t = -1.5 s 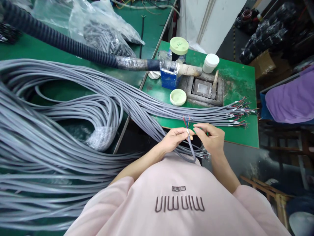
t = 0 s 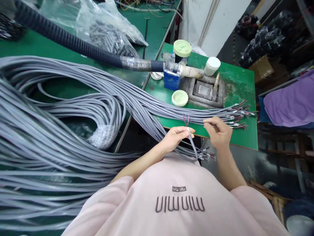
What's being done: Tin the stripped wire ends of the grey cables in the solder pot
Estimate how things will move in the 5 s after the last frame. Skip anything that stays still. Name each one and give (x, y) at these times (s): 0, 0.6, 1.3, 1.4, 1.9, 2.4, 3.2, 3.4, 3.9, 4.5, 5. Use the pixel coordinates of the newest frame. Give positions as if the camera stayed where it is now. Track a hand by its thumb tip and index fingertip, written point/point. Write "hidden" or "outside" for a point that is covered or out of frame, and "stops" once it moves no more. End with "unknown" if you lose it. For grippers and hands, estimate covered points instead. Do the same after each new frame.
grey cable with stripped wire ends: (193, 146) (223, 130) (206, 101) (206, 100) (205, 100) (226, 88) (236, 90) (244, 113) (230, 134) (210, 146) (208, 147)
left hand: (190, 133)/(194, 131) (181, 124)/(183, 120) (169, 119)/(171, 116) (169, 119)/(171, 116) (168, 119)/(170, 116) (168, 119)/(169, 115) (168, 119)/(169, 115) (168, 119)/(169, 115) (191, 130)/(194, 128) (200, 120)/(198, 126) (206, 128)/(203, 134)
right hand: (207, 124)/(204, 123) (207, 117)/(203, 111) (184, 84)/(183, 87) (183, 84)/(182, 87) (184, 84)/(184, 86) (217, 75)/(215, 78) (223, 77)/(219, 79) (231, 97)/(224, 95) (221, 123)/(215, 117) (205, 135)/(203, 130) (206, 135)/(202, 139)

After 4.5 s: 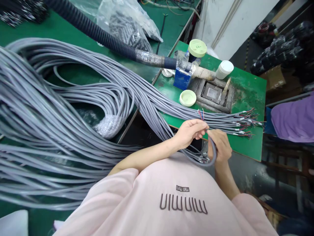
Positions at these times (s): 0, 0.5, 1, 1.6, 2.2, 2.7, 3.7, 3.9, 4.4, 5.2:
grey cable with stripped wire ends: (214, 151) (211, 151) (208, 141) (213, 147) (208, 131) (209, 128) (220, 121) (220, 121) (219, 121) (208, 150)
left hand: (208, 123)/(205, 129) (213, 133)/(208, 137) (203, 121)/(199, 122) (200, 122)/(198, 123) (185, 123)/(186, 122) (185, 123)/(186, 122) (184, 123)/(186, 123) (185, 124)/(186, 123) (185, 123)/(186, 122) (197, 124)/(197, 126)
right hand: (210, 139)/(210, 133) (211, 139)/(206, 143) (205, 138)/(202, 142) (202, 122)/(202, 123) (193, 95)/(193, 95) (192, 94)/(193, 95) (220, 93)/(221, 94) (219, 93)/(220, 94) (218, 94)/(219, 95) (199, 124)/(199, 113)

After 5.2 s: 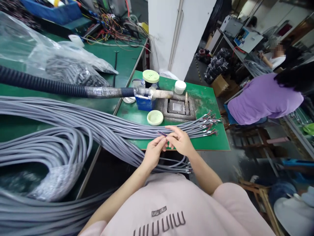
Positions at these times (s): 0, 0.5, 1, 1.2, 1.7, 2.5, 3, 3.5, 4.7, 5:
grey cable with stripped wire ends: (183, 159) (177, 159) (168, 154) (168, 156) (169, 155) (169, 156) (168, 155) (170, 157) hidden hidden
grey cable with stripped wire ends: hidden hidden hidden hidden hidden hidden hidden hidden (161, 141) (167, 141)
left hand: (166, 138)/(168, 140) (166, 142)/(168, 145) (163, 144)/(163, 154) (163, 145)/(163, 156) (162, 144)/(162, 148) (163, 144)/(163, 147) (163, 144)/(164, 151) (166, 145)/(167, 151) (153, 141)/(150, 142) (152, 137)/(155, 139)
right hand: (168, 138)/(165, 128) (172, 152)/(170, 161) (168, 157)/(170, 166) (169, 158)/(170, 167) (170, 158)/(168, 163) (169, 157)/(167, 163) (169, 158)/(167, 164) (171, 160)/(168, 166) (159, 159)/(155, 154) (177, 142)/(176, 141)

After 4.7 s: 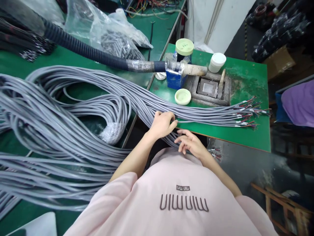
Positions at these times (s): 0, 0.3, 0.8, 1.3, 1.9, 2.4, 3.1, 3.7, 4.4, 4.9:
grey cable with stripped wire ends: (185, 122) (192, 123) (220, 126) (195, 137) (196, 141) (193, 135) (193, 135) (191, 133) (189, 132) (192, 141)
left hand: (178, 120)/(175, 121) (178, 116)/(180, 119) (184, 119)/(178, 128) (196, 128)/(197, 130) (190, 125)/(189, 125) (188, 123)/(188, 121) (189, 123)/(187, 123) (187, 120)/(185, 119) (184, 119)/(184, 116) (187, 122)/(188, 120)
right hand: (182, 139)/(179, 133) (203, 126)/(202, 126) (245, 126)/(240, 122) (193, 148)/(189, 145) (195, 140)/(189, 143) (192, 139)/(189, 143) (191, 137)/(190, 141) (189, 137)/(189, 139) (187, 134)/(190, 138) (188, 134)/(184, 138)

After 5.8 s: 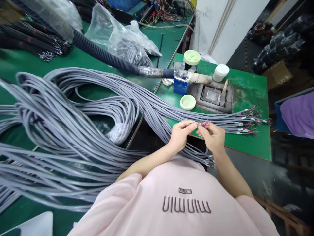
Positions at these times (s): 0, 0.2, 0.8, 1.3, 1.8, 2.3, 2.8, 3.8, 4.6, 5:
grey cable with stripped wire ends: (207, 148) (212, 142) (213, 132) (220, 127) (232, 115) (231, 115) (232, 114) (208, 142) (204, 149) (197, 144)
left hand: (197, 124)/(197, 126) (190, 119)/(191, 117) (186, 125)/(188, 123) (185, 125)/(188, 124) (185, 126)/(187, 123) (185, 126)/(187, 123) (185, 126)/(187, 123) (198, 120)/(199, 120) (203, 138)/(206, 141) (192, 126)/(196, 129)
right hand: (199, 126)/(197, 128) (200, 115)/(201, 121) (192, 100)/(193, 100) (200, 95)/(202, 97) (218, 94)/(220, 95) (217, 95)/(218, 95) (217, 95)/(219, 96) (200, 123)/(200, 126) (208, 129)/(204, 128) (210, 124)/(206, 119)

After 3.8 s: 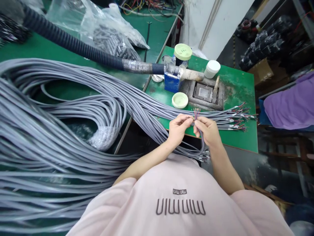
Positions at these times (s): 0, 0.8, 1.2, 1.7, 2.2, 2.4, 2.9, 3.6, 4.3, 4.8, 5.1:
grey cable with stripped wire ends: (202, 141) (199, 149) (192, 144) (221, 117) (213, 108) (212, 107) (235, 97) (229, 98) (195, 134) (199, 144) (199, 145)
left hand: (192, 120)/(193, 119) (197, 137)/(200, 140) (186, 126)/(190, 129) (172, 121)/(173, 118) (171, 121)/(171, 115) (171, 122)/(171, 116) (170, 122)/(167, 113) (171, 123)/(168, 114) (189, 130)/(195, 125) (197, 144)/(200, 145) (195, 143)/(200, 141)
right hand: (194, 122)/(194, 126) (202, 128)/(198, 127) (204, 123)/(200, 118) (202, 99)/(197, 95) (190, 90)/(188, 91) (188, 90)/(187, 91) (221, 82)/(217, 84) (220, 85)/(217, 86) (196, 142)/(191, 140) (198, 148)/(193, 144) (197, 147)/(193, 146)

